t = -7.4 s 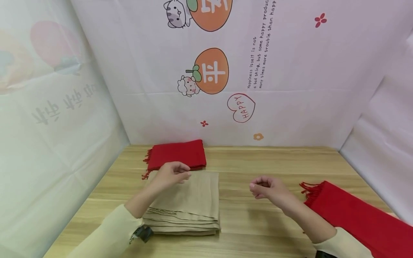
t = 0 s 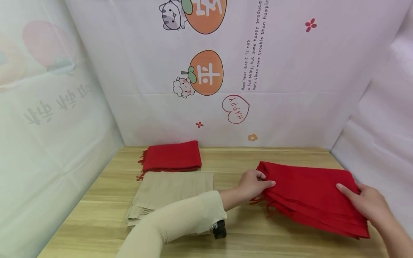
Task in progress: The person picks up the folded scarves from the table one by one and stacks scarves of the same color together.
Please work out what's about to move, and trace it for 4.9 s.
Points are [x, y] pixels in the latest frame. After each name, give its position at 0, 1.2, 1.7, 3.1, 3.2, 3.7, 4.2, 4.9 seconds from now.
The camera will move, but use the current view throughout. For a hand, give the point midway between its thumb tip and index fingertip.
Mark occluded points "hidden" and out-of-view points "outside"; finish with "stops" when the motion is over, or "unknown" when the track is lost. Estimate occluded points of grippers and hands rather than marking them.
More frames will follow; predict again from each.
folded red fringed scarf: [310, 196] [291, 198] [287, 200] [285, 204] stops
left hand: [275, 183] [256, 192] [254, 197] [247, 204] [247, 204] [247, 205] [248, 207] [249, 200]
right hand: [353, 184] [321, 188] [316, 190] [315, 195] [314, 195] [314, 193] [315, 193] [318, 191]

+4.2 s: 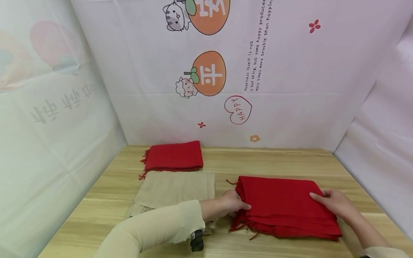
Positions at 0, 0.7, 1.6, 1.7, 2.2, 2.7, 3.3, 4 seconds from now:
left hand: [249, 208] [251, 201] [238, 177] [233, 174] [197, 160] [161, 154] [149, 161] [154, 166]
right hand: [317, 195] [321, 193] [306, 168] [301, 166] [271, 158] [238, 156] [215, 157] [207, 164]

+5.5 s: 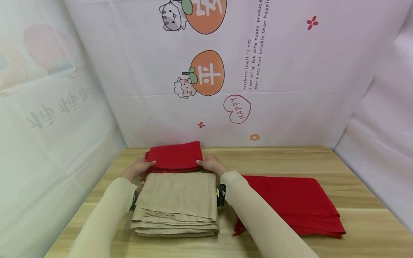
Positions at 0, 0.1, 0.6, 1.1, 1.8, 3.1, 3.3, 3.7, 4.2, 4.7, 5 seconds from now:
left hand: [158, 165] [158, 165] [157, 165] [158, 165] [157, 163] [157, 155] [157, 154] [155, 153] [155, 152] [161, 147] [165, 144]
right hand: [204, 165] [205, 165] [204, 165] [204, 164] [202, 161] [199, 155] [198, 155] [198, 153] [199, 149] [204, 146] [208, 144]

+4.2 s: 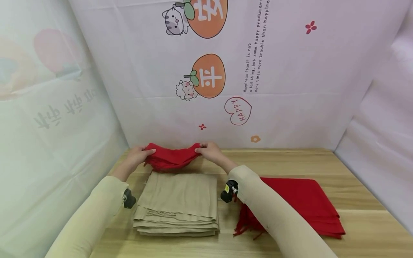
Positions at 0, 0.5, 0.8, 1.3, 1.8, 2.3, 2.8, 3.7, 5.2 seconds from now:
folded red fringed scarf: [173, 158] [177, 154] [183, 153] [192, 151] [207, 153] [222, 156] [235, 159] [264, 164] [293, 183]
left hand: [157, 152] [163, 148] [167, 145] [177, 142] [190, 145] [205, 148] [217, 152] [243, 157] [270, 175]
right hand: [200, 150] [205, 147] [209, 145] [221, 143] [235, 144] [251, 148] [265, 150] [296, 156] [331, 178]

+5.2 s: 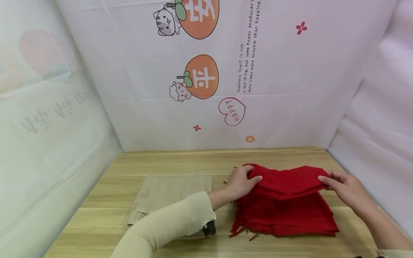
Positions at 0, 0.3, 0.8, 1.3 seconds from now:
folded red fringed scarf: [287, 182] [289, 185] [287, 188] [286, 192]
left hand: [264, 175] [264, 180] [261, 187] [260, 193]
right hand: [324, 177] [326, 186] [326, 193] [329, 201]

